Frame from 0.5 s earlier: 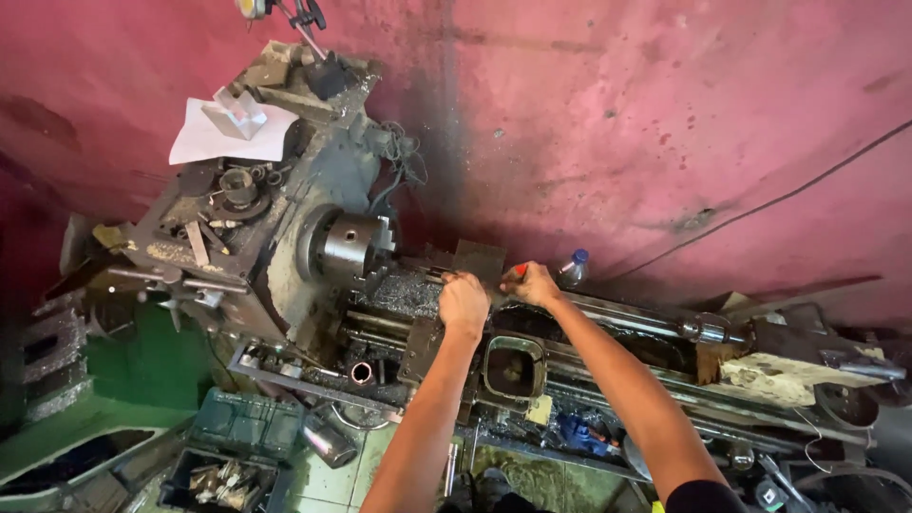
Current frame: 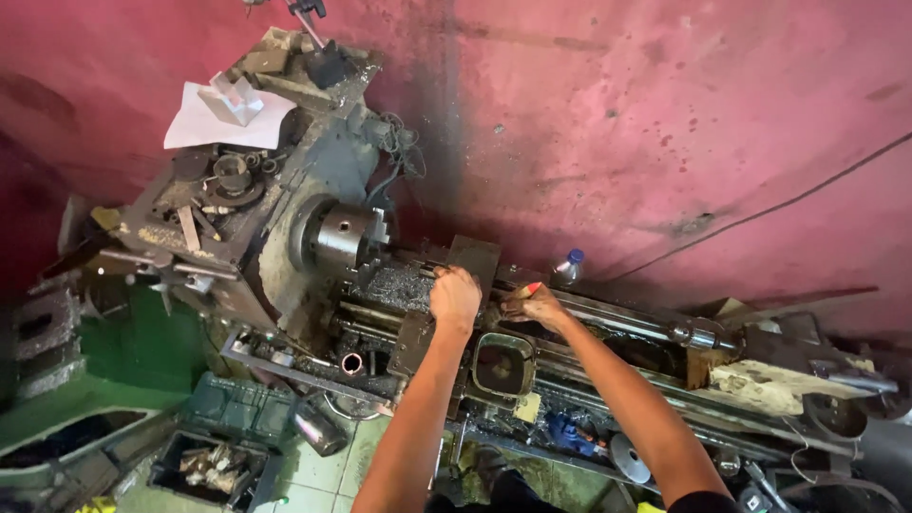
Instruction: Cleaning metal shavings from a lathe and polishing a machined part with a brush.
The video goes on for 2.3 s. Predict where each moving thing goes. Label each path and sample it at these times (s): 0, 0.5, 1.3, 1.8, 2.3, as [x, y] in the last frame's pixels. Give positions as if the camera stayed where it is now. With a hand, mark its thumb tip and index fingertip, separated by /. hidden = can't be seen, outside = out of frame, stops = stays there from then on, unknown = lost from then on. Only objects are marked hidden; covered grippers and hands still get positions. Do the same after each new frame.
small brush with orange handle: [524, 295] [525, 301] [518, 296] [499, 286] [499, 277]
right hand: [501, 306]/[503, 301] [502, 309]/[502, 300] [499, 307]/[497, 296] [490, 300]/[485, 291] [491, 285]/[486, 278]

